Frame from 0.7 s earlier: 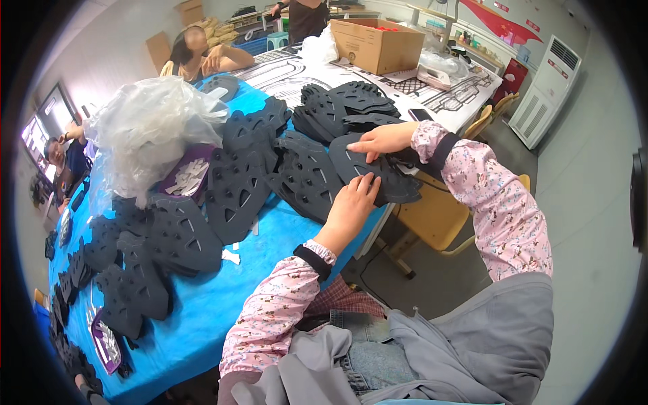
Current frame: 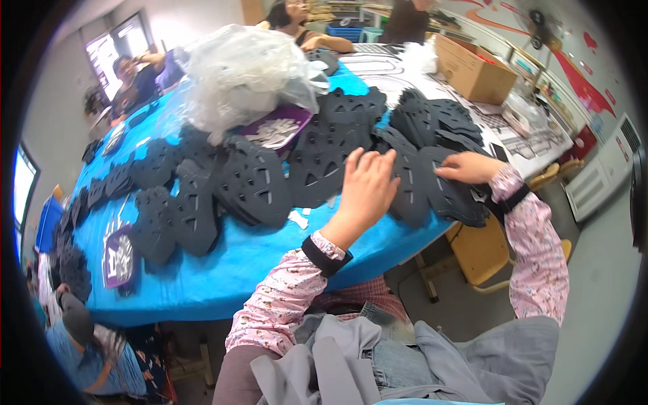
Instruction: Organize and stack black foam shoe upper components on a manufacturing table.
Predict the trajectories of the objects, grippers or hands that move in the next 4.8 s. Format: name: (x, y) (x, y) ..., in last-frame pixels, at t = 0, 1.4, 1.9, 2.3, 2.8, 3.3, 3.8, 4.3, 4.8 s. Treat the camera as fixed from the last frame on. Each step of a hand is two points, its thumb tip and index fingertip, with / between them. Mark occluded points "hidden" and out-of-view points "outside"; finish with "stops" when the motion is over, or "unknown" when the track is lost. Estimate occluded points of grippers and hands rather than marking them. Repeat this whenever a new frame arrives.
left hand: (390, 180)/(387, 152) (154, 235)/(140, 219) (161, 166)/(154, 150) (249, 273)/(262, 241) (265, 287)/(273, 271) (248, 278)/(251, 258) (279, 261)/(286, 240) (118, 247)/(122, 236) (141, 166)/(141, 158)
right hand: (437, 172)/(447, 171) (456, 174)/(457, 161) (464, 175)/(463, 162) (504, 100)/(495, 97) (533, 98)/(516, 95) (587, 150)/(581, 137) (533, 204)/(522, 223) (340, 243)/(352, 250) (348, 234)/(362, 243)

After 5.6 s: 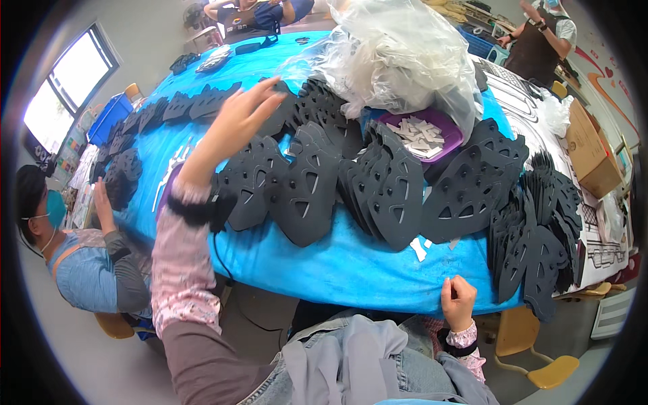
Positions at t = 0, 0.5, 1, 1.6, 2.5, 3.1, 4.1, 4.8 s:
left hand: (273, 102)/(278, 89) (289, 206)/(283, 171) (385, 247)/(380, 200) (373, 243)/(370, 206) (368, 252)/(358, 211) (360, 245)/(341, 203) (350, 233)/(325, 196) (356, 238)/(340, 206)
right hand: (443, 278)/(450, 291) (442, 274)/(449, 287) (435, 274)/(439, 286) (428, 254)/(439, 240) (516, 231)/(526, 232) (532, 185)/(533, 186) (566, 234)/(563, 241) unknown

